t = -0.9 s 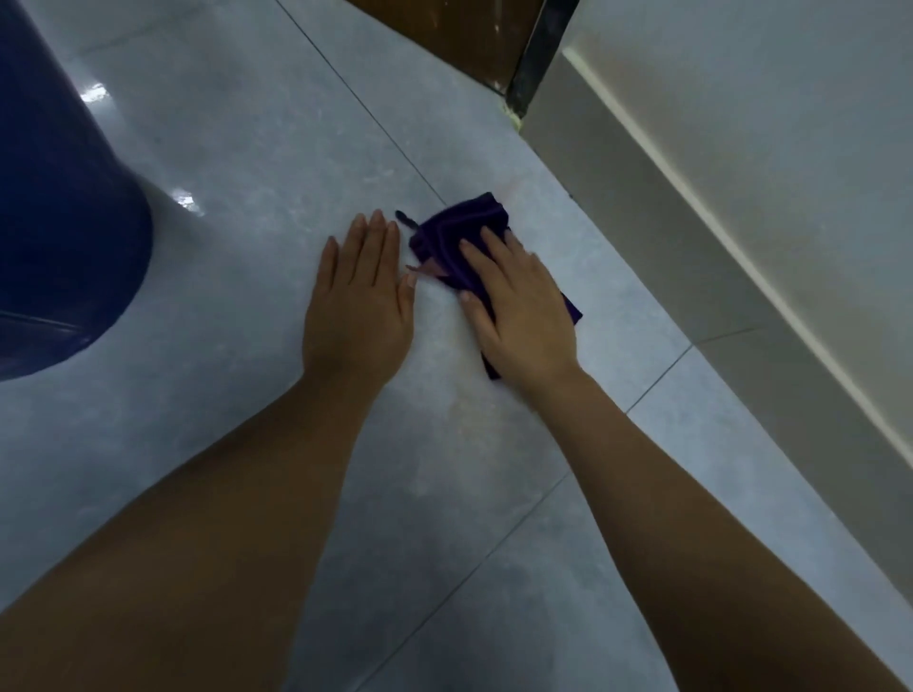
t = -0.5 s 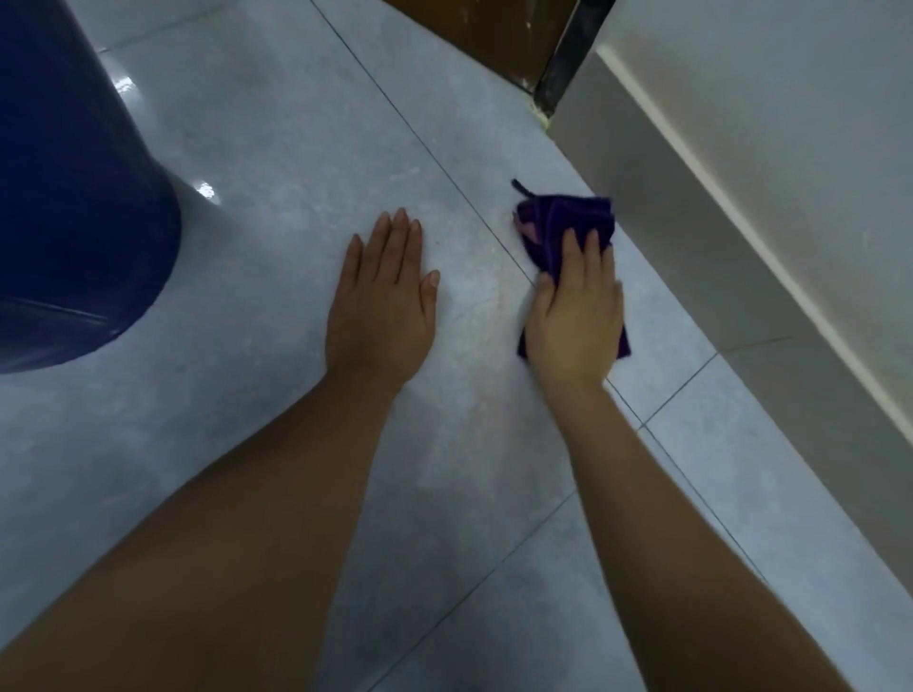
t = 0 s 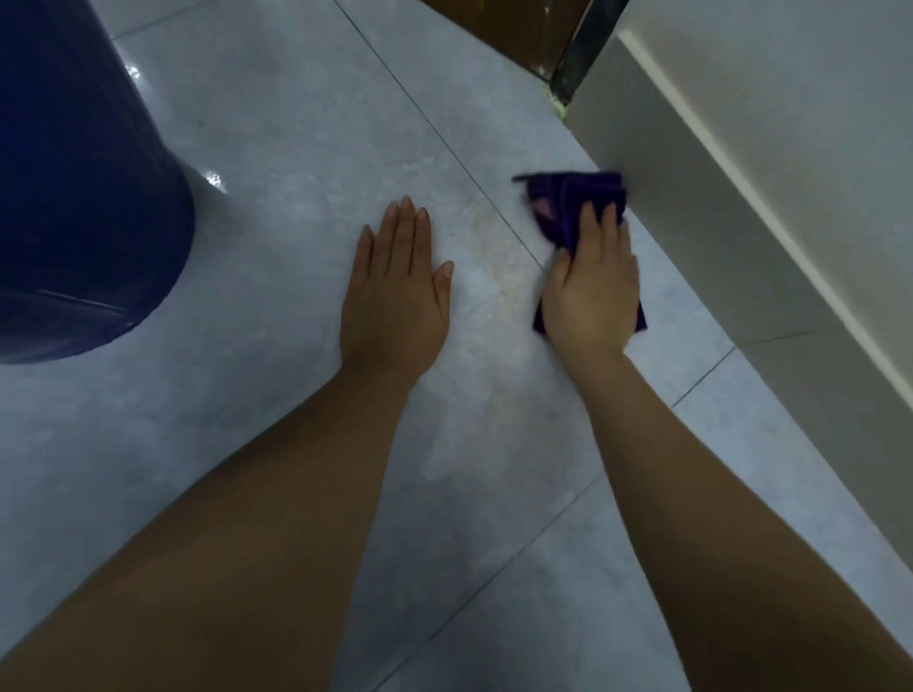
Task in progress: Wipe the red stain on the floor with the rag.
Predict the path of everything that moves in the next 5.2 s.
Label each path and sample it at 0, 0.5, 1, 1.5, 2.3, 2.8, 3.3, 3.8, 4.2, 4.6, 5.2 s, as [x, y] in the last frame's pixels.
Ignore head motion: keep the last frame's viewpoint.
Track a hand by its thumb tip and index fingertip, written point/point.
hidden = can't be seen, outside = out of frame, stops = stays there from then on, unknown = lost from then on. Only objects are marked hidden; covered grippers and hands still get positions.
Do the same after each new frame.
purple rag: [585, 245] [579, 212] [602, 222] [531, 254] [510, 285] [528, 264] [518, 242] [435, 231] [573, 363] [454, 362] [455, 329]
left hand: [440, 259]/[413, 210] [438, 259]/[408, 209] [437, 258]/[407, 207] [430, 255]/[403, 207] [386, 280]/[361, 230] [389, 281]/[359, 232] [389, 281]/[359, 232] [376, 272]/[339, 221] [361, 346]/[340, 289] [353, 340]/[334, 288] [356, 341]/[334, 287]
right hand: [569, 253]/[592, 209] [562, 225]/[586, 179] [596, 243]/[605, 197] [508, 262]/[542, 219] [501, 309]/[514, 256] [519, 286]/[529, 233] [511, 263]/[513, 210] [427, 253]/[421, 198] [555, 376]/[588, 330] [432, 385]/[446, 327] [432, 346]/[448, 288]

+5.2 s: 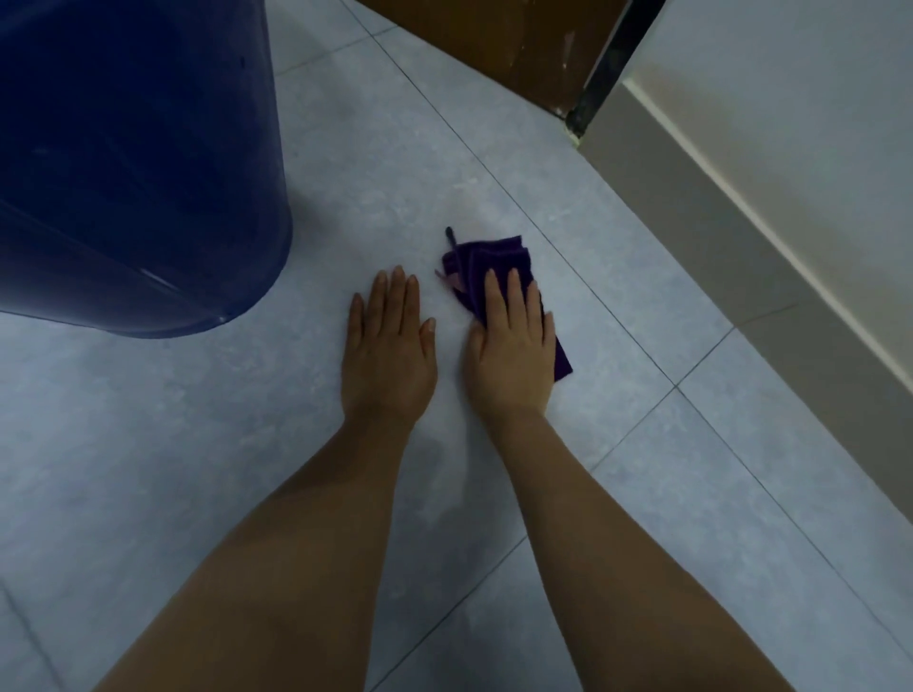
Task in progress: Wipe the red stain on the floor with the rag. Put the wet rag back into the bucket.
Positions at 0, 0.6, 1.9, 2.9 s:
purple rag: [502, 310] [499, 255] [466, 303] [465, 365]
left hand: [424, 319]/[402, 278] [423, 318]/[400, 278] [392, 307]/[358, 270] [448, 325]/[418, 323]
right hand: [484, 323]/[495, 278] [482, 271]/[490, 224] [459, 322]/[451, 279] [474, 325]/[485, 339]

